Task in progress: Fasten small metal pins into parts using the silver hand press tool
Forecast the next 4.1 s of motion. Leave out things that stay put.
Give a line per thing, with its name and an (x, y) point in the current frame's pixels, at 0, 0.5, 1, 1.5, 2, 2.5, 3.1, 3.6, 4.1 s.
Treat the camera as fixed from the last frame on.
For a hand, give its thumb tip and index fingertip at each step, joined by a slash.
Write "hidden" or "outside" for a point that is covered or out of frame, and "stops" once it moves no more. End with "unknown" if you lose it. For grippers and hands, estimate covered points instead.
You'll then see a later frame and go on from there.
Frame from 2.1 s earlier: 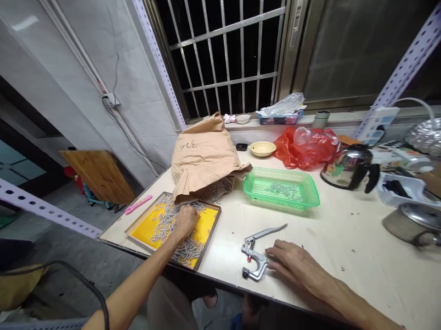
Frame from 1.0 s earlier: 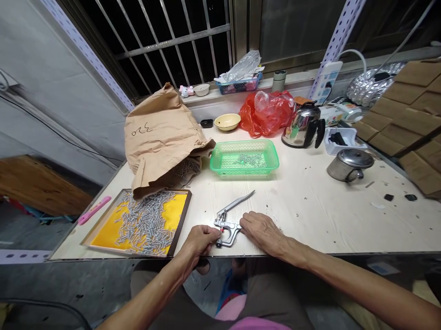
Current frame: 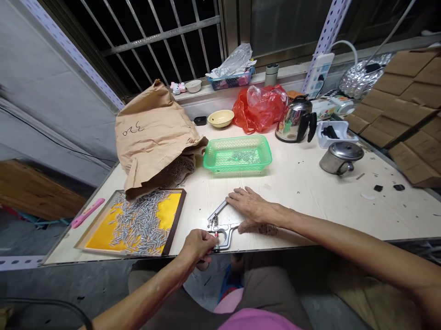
silver hand press tool: (227, 227) (226, 227) (231, 222) (236, 223) (233, 223) (223, 230) (223, 224) (217, 229) (220, 226)
left hand: (225, 238)/(216, 247) (217, 232)/(211, 246) (236, 228)/(233, 211) (235, 227)/(234, 223) (235, 231)/(237, 217) (248, 244)/(251, 229) (243, 241)/(250, 236) (169, 218)/(176, 213) (161, 208)/(168, 208)
right hand: (240, 232)/(227, 201) (239, 229)/(236, 212) (238, 227)/(235, 213) (242, 226)/(243, 221) (237, 222)/(241, 213) (229, 208)/(229, 207) (190, 231)/(189, 234) (232, 165)/(231, 159) (232, 231)/(228, 231)

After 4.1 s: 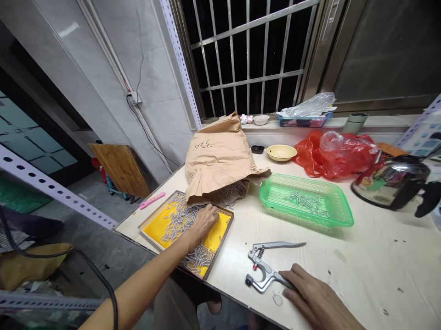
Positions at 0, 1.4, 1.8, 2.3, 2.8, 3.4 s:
left hand: (211, 219)/(216, 222) (262, 286)/(252, 290) (265, 287)/(252, 290) (260, 283)/(250, 289) (275, 284)/(277, 255) (278, 278)/(276, 270)
right hand: (288, 289)/(280, 284) (285, 282)/(285, 280) (284, 290)/(273, 239) (283, 288)/(283, 257) (282, 288)/(277, 256) (285, 275)/(285, 273)

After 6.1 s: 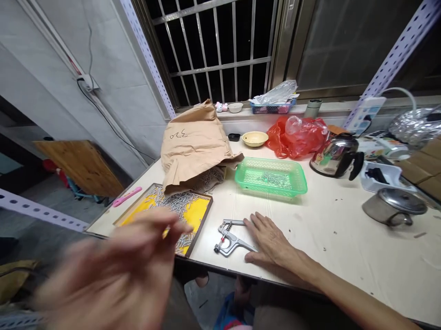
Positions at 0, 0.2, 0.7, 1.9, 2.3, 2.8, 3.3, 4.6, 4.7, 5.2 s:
silver hand press tool: (235, 239) (233, 239) (234, 239) (239, 231) (239, 234) (251, 234) (250, 237) stops
left hand: (146, 255)/(159, 235) (223, 225)/(224, 221) (220, 234)/(213, 239) (227, 236)/(220, 246) (228, 239)/(222, 245) (216, 233)/(217, 238) (207, 189)/(208, 193) (205, 206)/(208, 207) (204, 205)/(207, 207) (200, 212)/(202, 216)
right hand: (247, 259)/(245, 222) (246, 259)/(244, 219) (245, 251)/(248, 222) (253, 236)/(253, 225) (257, 243)/(256, 233) (267, 232)/(269, 237) (268, 234)/(269, 240) (264, 238)/(267, 243) stops

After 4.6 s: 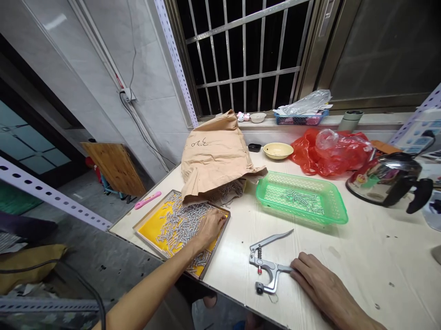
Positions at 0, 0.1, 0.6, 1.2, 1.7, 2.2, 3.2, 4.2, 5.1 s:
silver hand press tool: (273, 266) (273, 266) (273, 266) (273, 264) (274, 261) (277, 262) (278, 267) (294, 263) (278, 269)
small metal pin: hidden hidden hidden (249, 257) (253, 267) (252, 269) (252, 275) hidden (247, 270)
left hand: (224, 220)/(226, 222) (222, 219)/(225, 222) (217, 226)/(219, 231) (254, 265)/(248, 266) (266, 272)/(258, 276) (265, 272)/(260, 277) (271, 284)/(259, 284) (284, 268)/(283, 248) (299, 299)/(307, 284)
right hand: (293, 271)/(295, 278) (292, 272)/(295, 278) (292, 270)/(295, 277) (294, 267)/(293, 269) (295, 265)/(293, 268) (299, 266)/(294, 270) (286, 276)/(278, 233) (293, 272)/(292, 255) (291, 246)/(292, 245)

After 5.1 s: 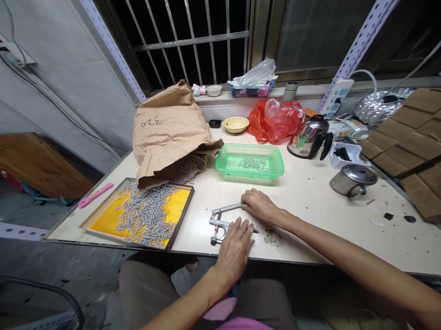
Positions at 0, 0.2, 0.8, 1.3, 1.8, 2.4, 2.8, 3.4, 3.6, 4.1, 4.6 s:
silver hand press tool: (229, 223) (227, 225) (216, 225) (217, 227) (226, 225) (226, 225) (226, 225) (235, 226) (235, 225) stops
small metal pin: (216, 236) (216, 236) (216, 236) (216, 236) (211, 223) (206, 209) hidden hidden hidden hidden hidden
small metal pin: hidden hidden hidden hidden hidden hidden (216, 227) (222, 235) stops
left hand: (249, 240)/(255, 228) (252, 242)/(258, 230) (177, 236)/(184, 229) (168, 200)/(168, 205) (174, 205)/(173, 211) (197, 231)/(195, 233) (219, 228)/(215, 232) (228, 234)/(219, 240) (224, 232)/(216, 238) (223, 235)/(217, 237) (221, 236)/(217, 239)
right hand: (244, 205)/(246, 204) (240, 200)/(243, 200) (216, 244)/(212, 244) (212, 222)/(212, 225) (208, 239)/(209, 236) (210, 204)/(205, 206) (242, 188)/(242, 189) (244, 227)/(244, 231) stops

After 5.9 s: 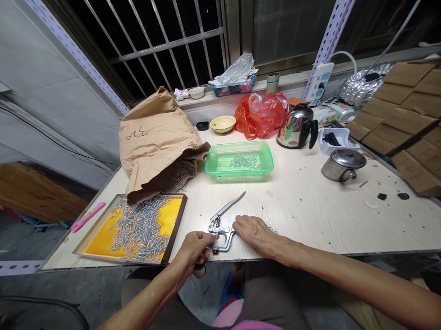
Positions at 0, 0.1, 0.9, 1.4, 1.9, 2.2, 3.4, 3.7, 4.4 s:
silver hand press tool: (227, 230) (227, 230) (227, 232) (228, 232) (227, 232) (235, 227) (218, 231) (218, 232) (216, 234)
left hand: (216, 235)/(212, 244) (219, 235)/(211, 247) (220, 245)/(211, 251) (221, 245)/(211, 252) (218, 240)/(217, 240) (235, 235)/(235, 214) (236, 245)/(241, 234) (239, 269)/(248, 258) (160, 213)/(163, 214)
right hand: (241, 232)/(238, 234) (242, 232)/(238, 234) (238, 236)/(236, 230) (241, 240)/(230, 202) (240, 236)/(238, 218) (242, 238)/(237, 218) (235, 206)/(235, 206) (213, 232)/(213, 233) (202, 258)/(206, 258)

